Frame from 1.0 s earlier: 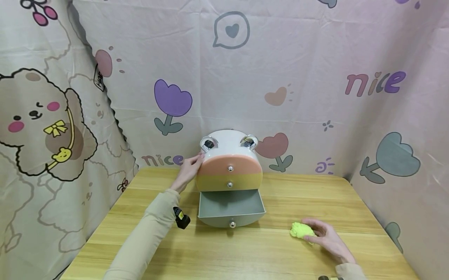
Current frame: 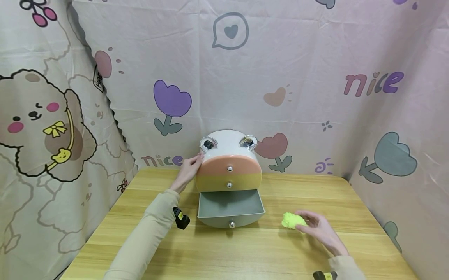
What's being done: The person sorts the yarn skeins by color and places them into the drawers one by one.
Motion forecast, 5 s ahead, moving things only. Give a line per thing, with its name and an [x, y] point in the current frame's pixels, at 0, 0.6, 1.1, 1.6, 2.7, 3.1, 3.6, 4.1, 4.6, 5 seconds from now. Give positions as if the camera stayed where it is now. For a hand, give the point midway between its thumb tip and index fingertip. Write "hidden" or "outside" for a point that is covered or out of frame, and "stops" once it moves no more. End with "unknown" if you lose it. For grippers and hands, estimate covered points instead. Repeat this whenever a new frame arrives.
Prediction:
neon yellow-green yarn skein: [293, 221] [274, 207] [254, 201] [241, 202] [227, 202] stops
right hand: [293, 222] [273, 208] [252, 201] [240, 199] [247, 206] [239, 222] [231, 232] [228, 230] [227, 230] [227, 222]

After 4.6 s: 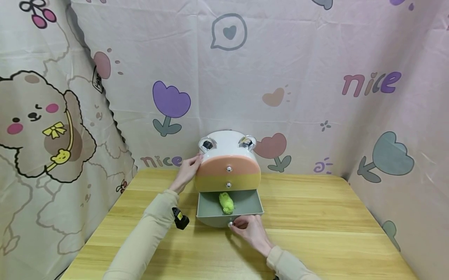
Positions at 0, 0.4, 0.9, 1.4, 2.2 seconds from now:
gray-green drawer with silver knob: [229, 214] [229, 210] [228, 204] [227, 199] [226, 197]
right hand: [226, 229] [226, 222] [225, 213] [224, 207] [224, 203]

